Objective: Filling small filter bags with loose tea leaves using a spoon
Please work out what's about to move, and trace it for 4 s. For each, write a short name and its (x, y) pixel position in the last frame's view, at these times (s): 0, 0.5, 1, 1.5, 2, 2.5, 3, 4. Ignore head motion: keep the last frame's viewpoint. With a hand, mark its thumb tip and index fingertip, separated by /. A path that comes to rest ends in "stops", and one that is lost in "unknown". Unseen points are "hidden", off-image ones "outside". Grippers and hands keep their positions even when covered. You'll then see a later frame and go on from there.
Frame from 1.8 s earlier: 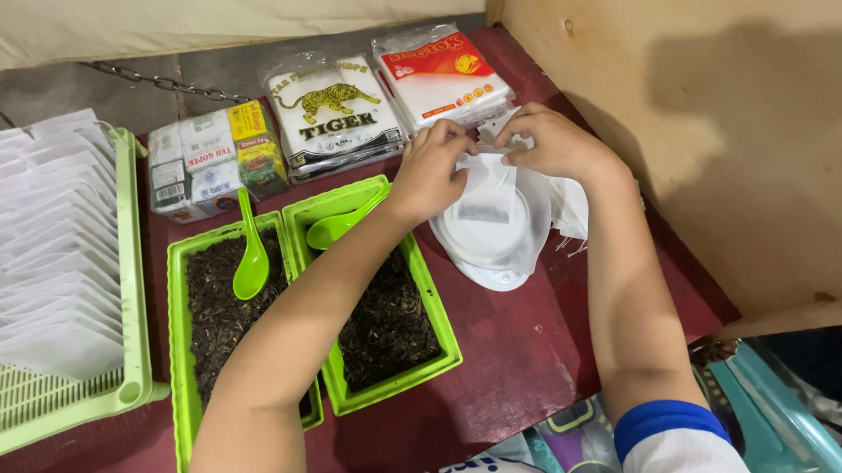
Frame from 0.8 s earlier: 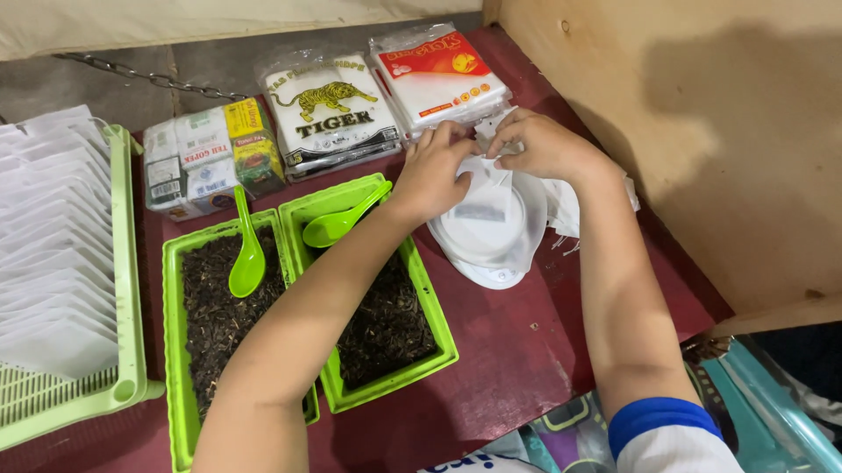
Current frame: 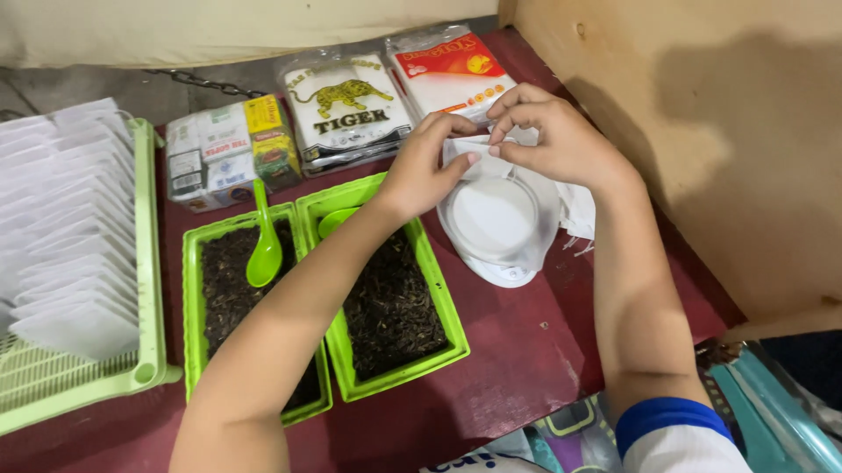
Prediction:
white filter bag with drawstring: (476, 159) (377, 261) (266, 308) (201, 292) (166, 278) (178, 277) (170, 262) (205, 282)
green plastic spoon: (266, 244) (266, 244) (266, 244) (274, 216) (253, 255) (246, 293) (285, 282) (234, 200)
left hand: (473, 157)/(472, 132) (347, 256)/(344, 248) (237, 309)/(255, 292) (180, 306)/(184, 293) (148, 298)/(150, 279) (157, 285)/(151, 274) (139, 275)/(146, 270) (165, 283)/(188, 278)
right hand: (501, 149)/(492, 147) (388, 240)/(383, 229) (289, 282)/(286, 272) (246, 217)/(253, 191) (252, 222)/(237, 207) (244, 294)/(221, 286) (294, 264)/(265, 259) (259, 158)/(241, 145)

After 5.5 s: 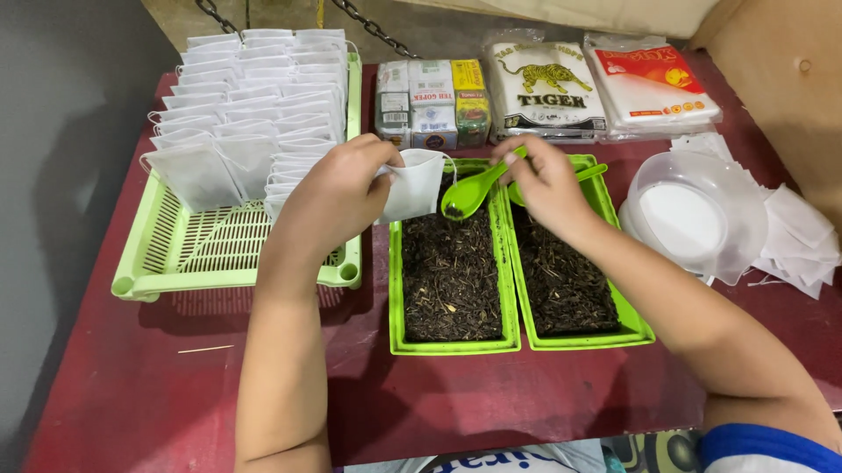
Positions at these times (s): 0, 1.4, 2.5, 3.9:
white filter bag with drawstring: (412, 185) (424, 195) (701, 149) (689, 182)
green plastic spoon: (479, 185) (474, 180) (461, 198) (461, 198)
left hand: (384, 180)/(396, 176) (396, 187)/(408, 184) (670, 181)/(680, 118) (655, 162)/(660, 128)
right hand: (511, 157)/(496, 152) (500, 168)/(489, 150) (689, 181)/(689, 137) (772, 138)/(763, 131)

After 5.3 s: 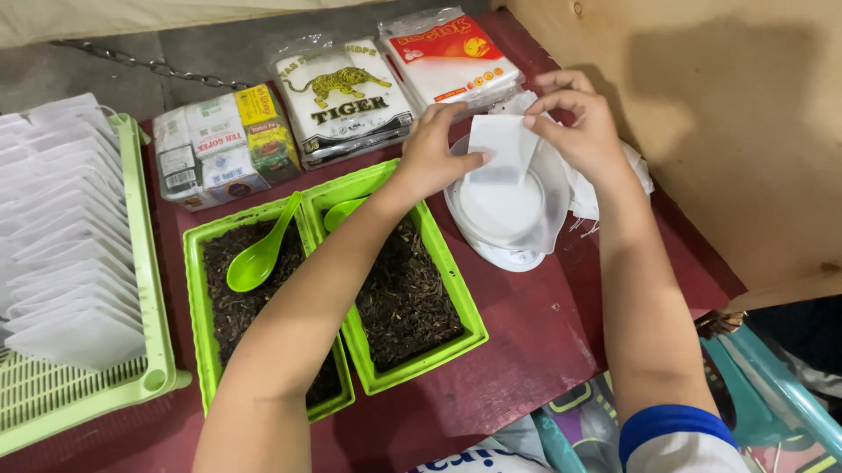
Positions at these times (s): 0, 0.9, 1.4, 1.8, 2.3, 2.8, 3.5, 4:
white filter bag with drawstring: (500, 150) (302, 235) (106, 285) (54, 348) (92, 356) (94, 352) stops
left hand: (487, 157)/(468, 104) (303, 279)/(290, 233) (103, 348)/(85, 297) (3, 392)/(18, 352) (42, 373)/(64, 349) (42, 361)/(60, 343) (23, 351)/(34, 343) (34, 347)/(46, 337)
right hand: (527, 118)/(531, 114) (334, 260)/(310, 222) (169, 307)/(141, 278) (105, 322)/(75, 315) (114, 332)/(85, 318) (124, 320)/(89, 308) (122, 310)/(102, 294) (118, 315)/(114, 301)

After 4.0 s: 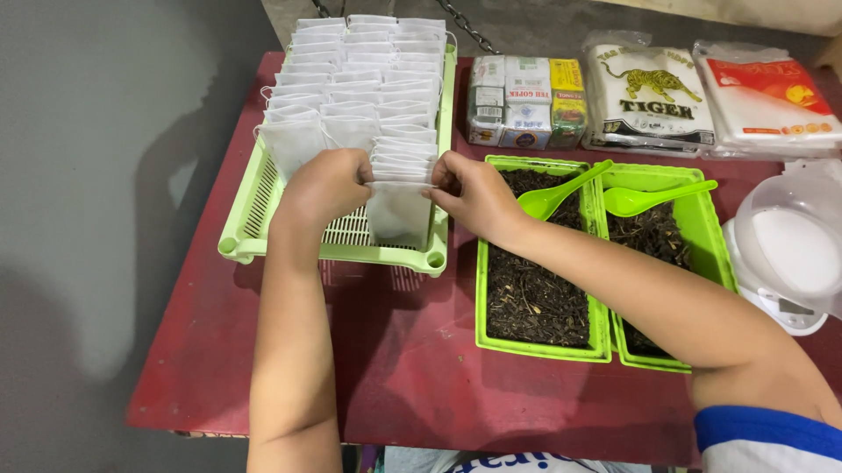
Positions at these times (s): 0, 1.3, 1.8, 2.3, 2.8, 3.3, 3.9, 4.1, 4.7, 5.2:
white filter bag with drawstring: hidden hidden outside outside outside (670, 244) (633, 242) (639, 258) (625, 267) (632, 239)
left hand: (366, 192)/(369, 189) (768, 278)/(784, 256) outside outside outside (682, 229)/(673, 222) (654, 215)/(649, 200) (653, 234)/(689, 225) (625, 251)/(625, 241) (609, 230)/(602, 230)
right hand: (431, 196)/(435, 183) outside outside outside outside (722, 250)/(719, 223) (698, 247)/(684, 233) (693, 244)/(676, 236) (662, 251)/(654, 247) (678, 240)/(658, 227)

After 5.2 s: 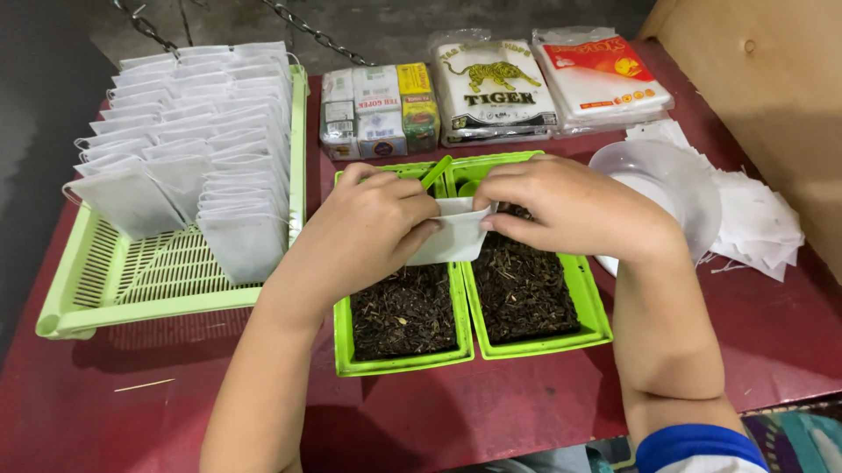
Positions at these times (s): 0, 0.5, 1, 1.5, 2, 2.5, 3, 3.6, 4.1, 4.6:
left hand: (429, 227)/(423, 229) (443, 236)/(439, 239) (438, 239)/(433, 234) (441, 243)/(433, 235) (438, 244)/(442, 235) (437, 241)/(441, 238) (430, 241)/(429, 233) (420, 225)/(422, 216) (430, 237)/(426, 232) (421, 237)/(418, 234)
right hand: (495, 225)/(479, 215) (477, 246)/(493, 223) (488, 238)/(478, 227) (492, 232)/(479, 221) (493, 238)/(486, 225) (515, 216)/(486, 220) (505, 235)/(484, 225) (513, 215)/(482, 211) (495, 228)/(478, 222) (479, 241)/(468, 232)

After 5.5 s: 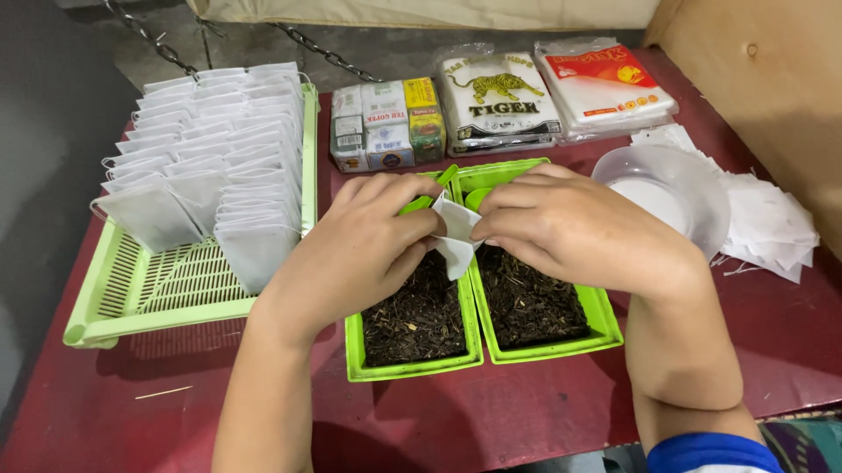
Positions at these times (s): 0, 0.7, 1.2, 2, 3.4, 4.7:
white filter bag with drawstring: (455, 236) (455, 244) (468, 254) (445, 267) (463, 200) (466, 197)
left hand: (425, 247)/(431, 241) (425, 245)/(435, 240) (452, 295)/(456, 246) (446, 262)/(436, 249) (435, 224)/(413, 225) (420, 215)/(412, 212)
right hand: (491, 244)/(474, 237) (495, 234)/(487, 228) (492, 248)/(501, 239) (482, 254)/(469, 243) (519, 189)/(532, 190) (531, 214)/(495, 170)

